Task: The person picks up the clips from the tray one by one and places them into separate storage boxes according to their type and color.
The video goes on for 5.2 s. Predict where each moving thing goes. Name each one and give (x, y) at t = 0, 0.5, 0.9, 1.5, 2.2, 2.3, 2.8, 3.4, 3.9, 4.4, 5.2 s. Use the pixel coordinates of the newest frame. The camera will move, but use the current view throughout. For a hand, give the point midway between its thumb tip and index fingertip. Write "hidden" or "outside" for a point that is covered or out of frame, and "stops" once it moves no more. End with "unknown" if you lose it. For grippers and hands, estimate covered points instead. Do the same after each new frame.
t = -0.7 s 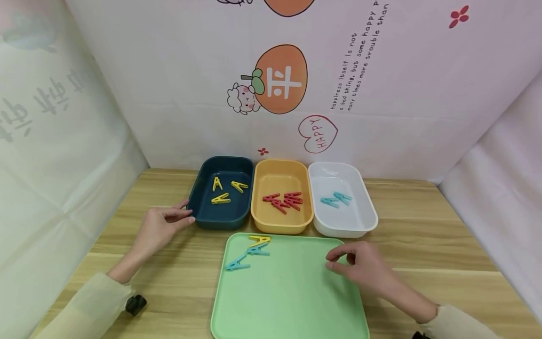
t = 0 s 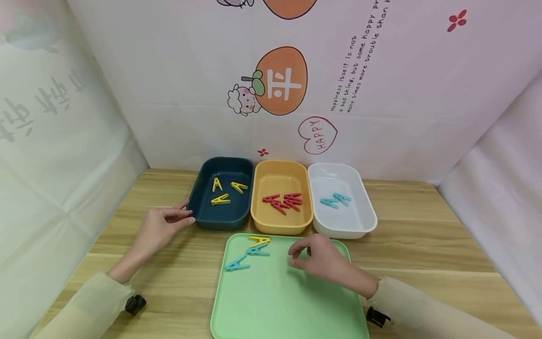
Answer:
light blue clothespin: (257, 252) (257, 252) (257, 252) (275, 258) (281, 259) (282, 259) (284, 260) (293, 261) (295, 262) (299, 265) (304, 269)
right hand: (294, 260) (272, 254) (268, 256) (290, 261) (291, 262) (292, 263) (293, 263) (303, 264) (308, 266) (312, 267) (316, 268)

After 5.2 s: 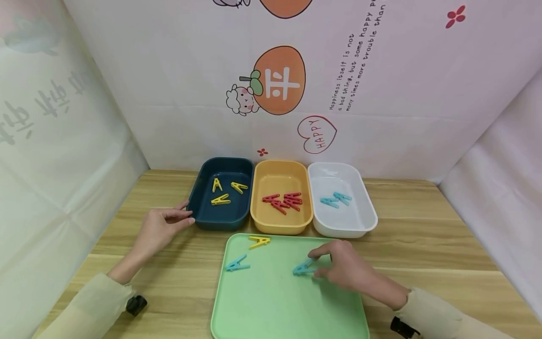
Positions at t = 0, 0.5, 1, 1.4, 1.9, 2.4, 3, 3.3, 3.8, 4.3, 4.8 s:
light blue clothespin: (304, 268) (309, 265) (316, 243) (326, 223) (337, 197) (339, 183) (334, 179) (332, 180) (329, 181) (326, 183) (325, 194)
right hand: (316, 268) (320, 264) (329, 243) (339, 222) (351, 197) (353, 184) (346, 179) (344, 179) (340, 181) (338, 182) (343, 181)

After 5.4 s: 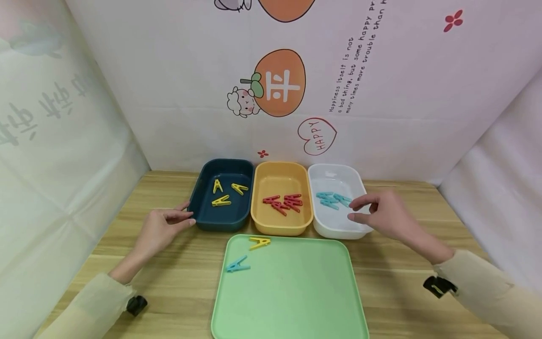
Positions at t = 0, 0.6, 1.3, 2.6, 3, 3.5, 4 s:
light blue clothespin: (237, 266) (237, 266) (237, 266) (237, 266) (237, 266) (237, 266) (253, 271)
right hand: (354, 213) (346, 249) (334, 263) (268, 268) (249, 265) (241, 270) (259, 275)

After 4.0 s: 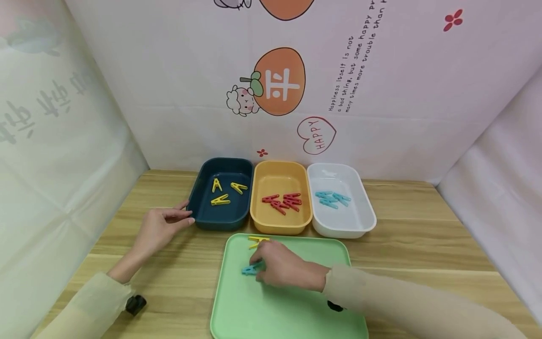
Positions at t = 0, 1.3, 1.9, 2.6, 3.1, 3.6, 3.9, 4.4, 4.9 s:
light blue clothespin: (252, 270) (283, 269) (291, 269) (295, 271) (297, 273) (303, 266) (307, 260) (312, 248) (324, 227)
right hand: (258, 274) (293, 272) (303, 272) (309, 272) (309, 271) (314, 265) (317, 260) (325, 248) (340, 225)

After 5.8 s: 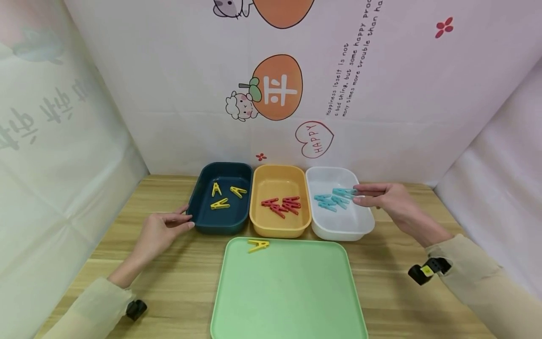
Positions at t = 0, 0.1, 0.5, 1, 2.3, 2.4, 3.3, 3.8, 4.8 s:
light blue clothespin: (344, 193) (343, 193) (337, 192) (331, 195) (323, 211) stops
right hand: (358, 193) (356, 192) (349, 192) (343, 195) (349, 210) (350, 216) (336, 262) (323, 269) (292, 268)

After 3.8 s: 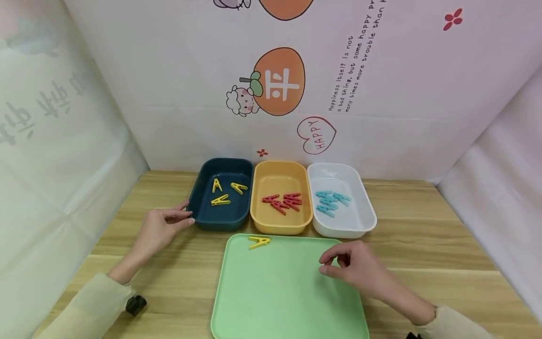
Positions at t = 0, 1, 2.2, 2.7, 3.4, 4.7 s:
yellow clothespin: (260, 242) (260, 242) (261, 251) (258, 258) (261, 265) (272, 264)
right hand: (324, 267) (294, 266) (264, 266) (263, 255) (269, 266) (284, 266)

